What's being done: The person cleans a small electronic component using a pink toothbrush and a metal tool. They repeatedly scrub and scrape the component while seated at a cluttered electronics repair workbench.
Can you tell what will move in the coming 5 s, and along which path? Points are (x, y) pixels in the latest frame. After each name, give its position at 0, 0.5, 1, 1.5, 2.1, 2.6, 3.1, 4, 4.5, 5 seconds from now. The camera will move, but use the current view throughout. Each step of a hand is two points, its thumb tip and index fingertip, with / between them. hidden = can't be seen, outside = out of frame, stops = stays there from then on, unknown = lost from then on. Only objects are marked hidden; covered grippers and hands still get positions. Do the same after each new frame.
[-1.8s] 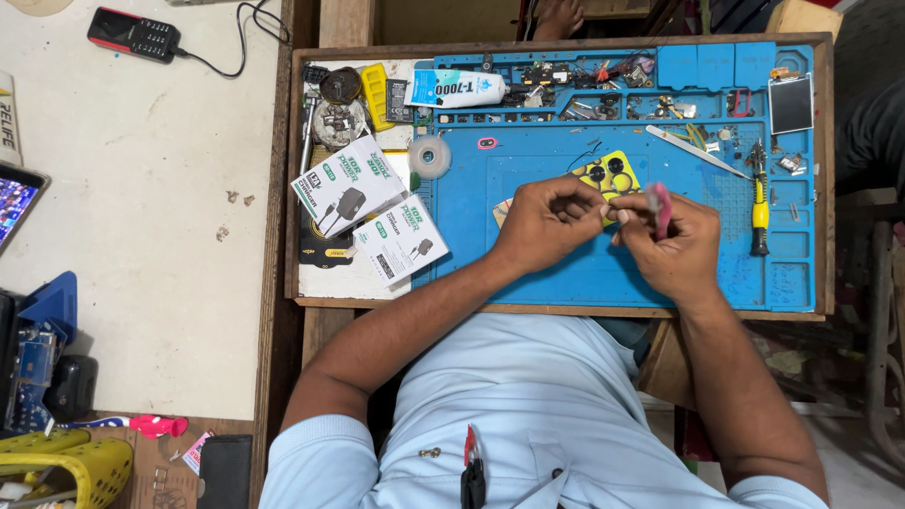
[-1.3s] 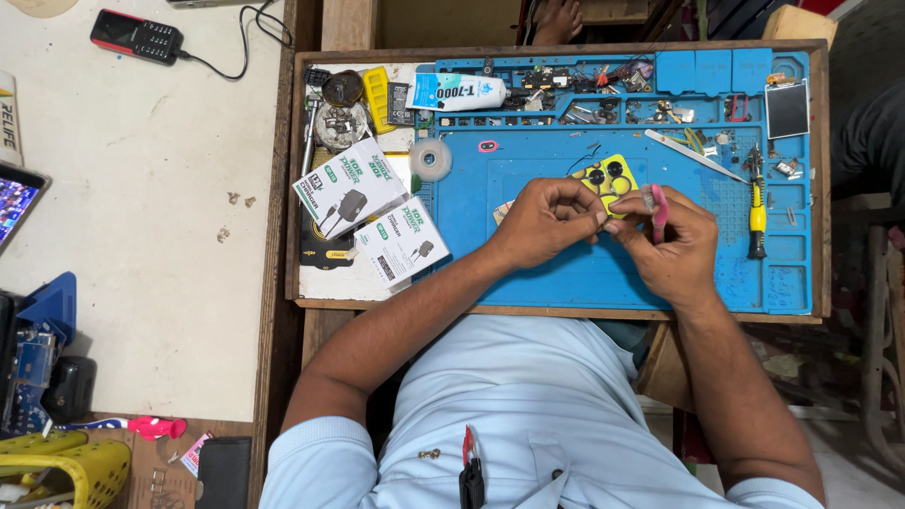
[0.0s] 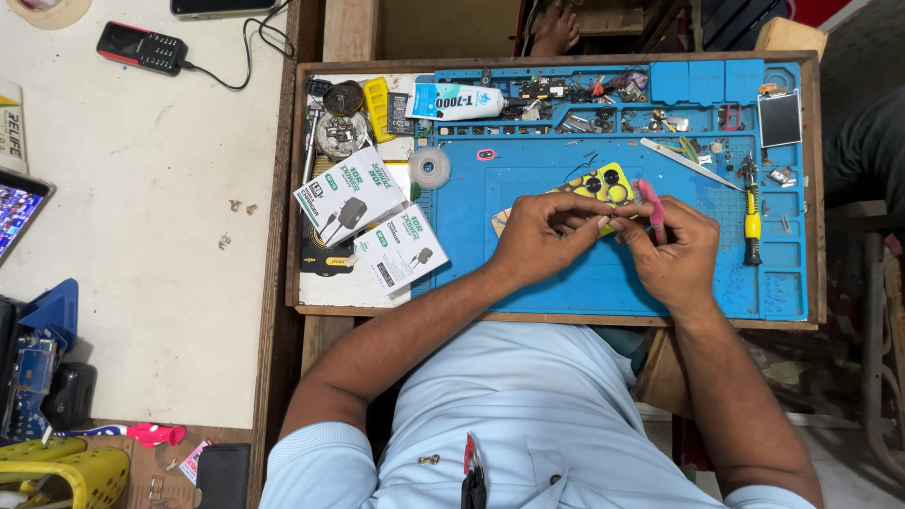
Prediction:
pink toothbrush: (655, 211) (656, 200) (661, 198) (677, 189) (661, 192) (669, 215) (638, 241) (632, 234) (642, 218) (648, 207)

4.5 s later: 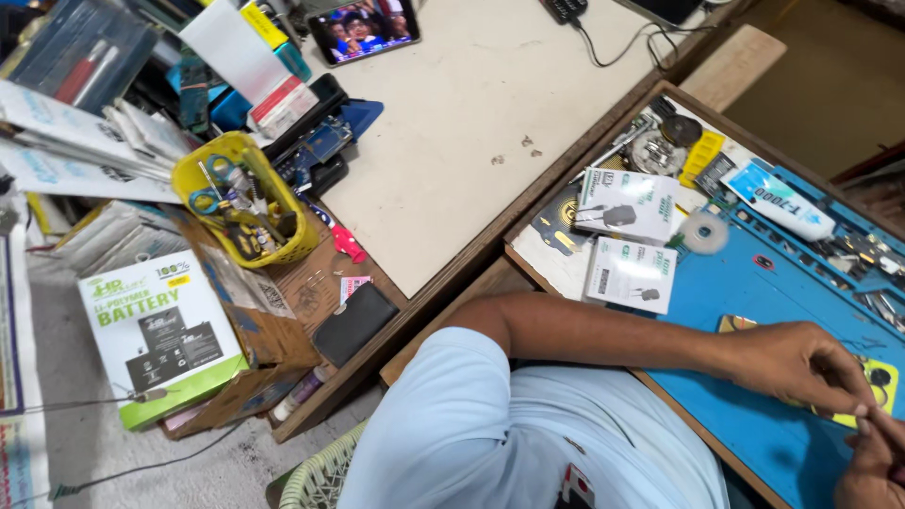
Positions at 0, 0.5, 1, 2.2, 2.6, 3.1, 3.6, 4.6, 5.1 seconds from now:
pink toothbrush: outside outside outside outside outside outside outside (904, 442) outside
right hand: (858, 427)/(855, 413) (867, 433)/(873, 426) (874, 439)/(874, 435) (873, 435)/(873, 436) (872, 438)/(875, 438) (873, 426)/(875, 431) (875, 427)/(873, 428) (873, 435)/(876, 431) (872, 434)/(883, 435)

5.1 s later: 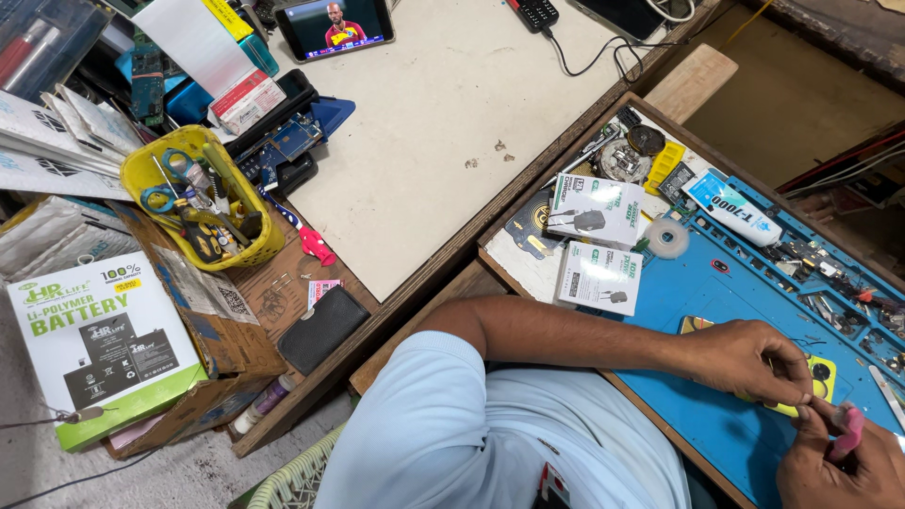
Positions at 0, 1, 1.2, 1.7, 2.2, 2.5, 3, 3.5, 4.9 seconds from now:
pink toothbrush: (848, 434) (865, 425) (863, 423) (777, 462) (794, 470) (824, 472) (836, 472) (833, 469) (785, 432)
left hand: (797, 403)/(800, 402) (807, 404)/(811, 398) (806, 402)/(811, 395) outside (659, 399)/(692, 372) (673, 403)/(721, 397) (681, 391)/(696, 362) (656, 430)/(678, 420) (672, 415)/(680, 385)
right hand: (811, 416)/(820, 417) (815, 422)/(817, 432) (813, 421)/(816, 431) (761, 457)/(788, 452) (812, 471)/(827, 470) (850, 474)/(868, 473) (866, 490)/(880, 484) (859, 491)/(868, 484) (800, 453)/(801, 453)

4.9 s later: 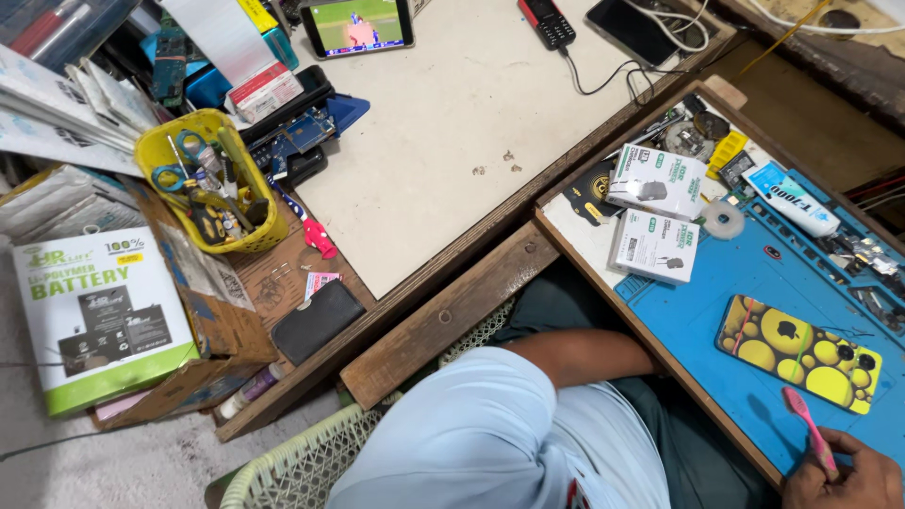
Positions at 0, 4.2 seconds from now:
left hand: (696, 418)/(701, 390) (818, 435)/(834, 427)
right hand: (830, 452)/(830, 451) (838, 468)/(841, 472)

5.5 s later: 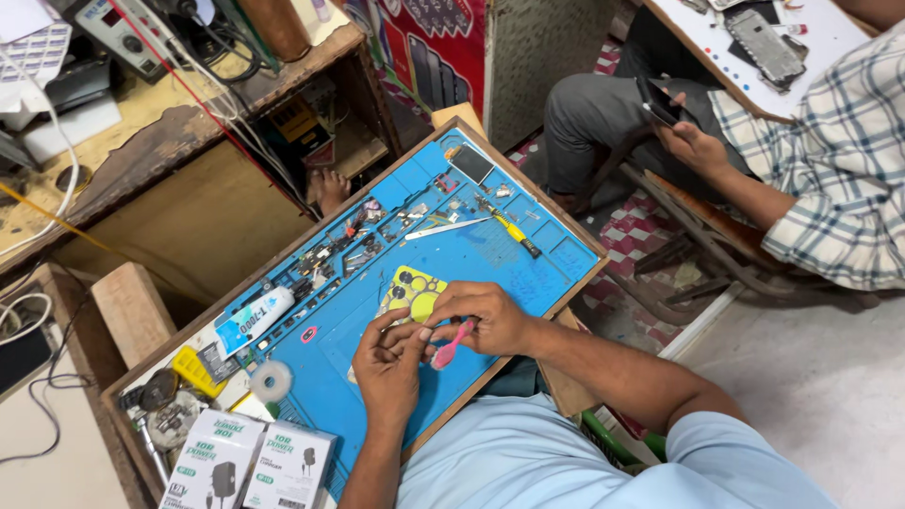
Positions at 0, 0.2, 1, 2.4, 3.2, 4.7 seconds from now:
left hand: (422, 331)/(408, 311) (425, 332)/(414, 315) (437, 343)/(427, 308) (424, 332)/(423, 318) stops
right hand: (436, 336)/(429, 323) (437, 334)/(432, 323) (439, 313)/(432, 302) (438, 331)/(430, 323) stops

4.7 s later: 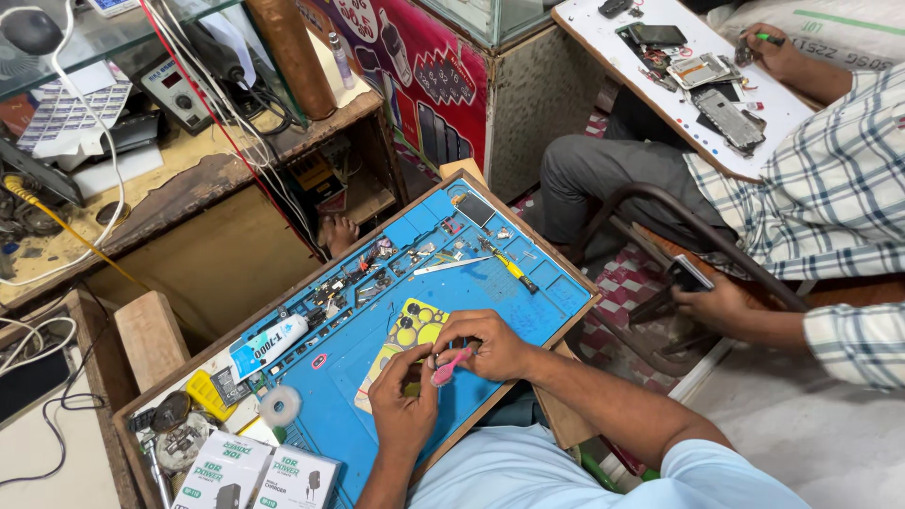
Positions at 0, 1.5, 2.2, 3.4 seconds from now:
pink toothbrush: (452, 365) (458, 354) (470, 356) (438, 319)
left hand: (433, 360)/(429, 346) (439, 364)/(435, 352) (446, 376)/(437, 362) (411, 399)/(409, 395)
right hand: (441, 360)/(438, 352) (447, 366)/(443, 359) (452, 364)/(451, 355) (441, 334)/(437, 321)

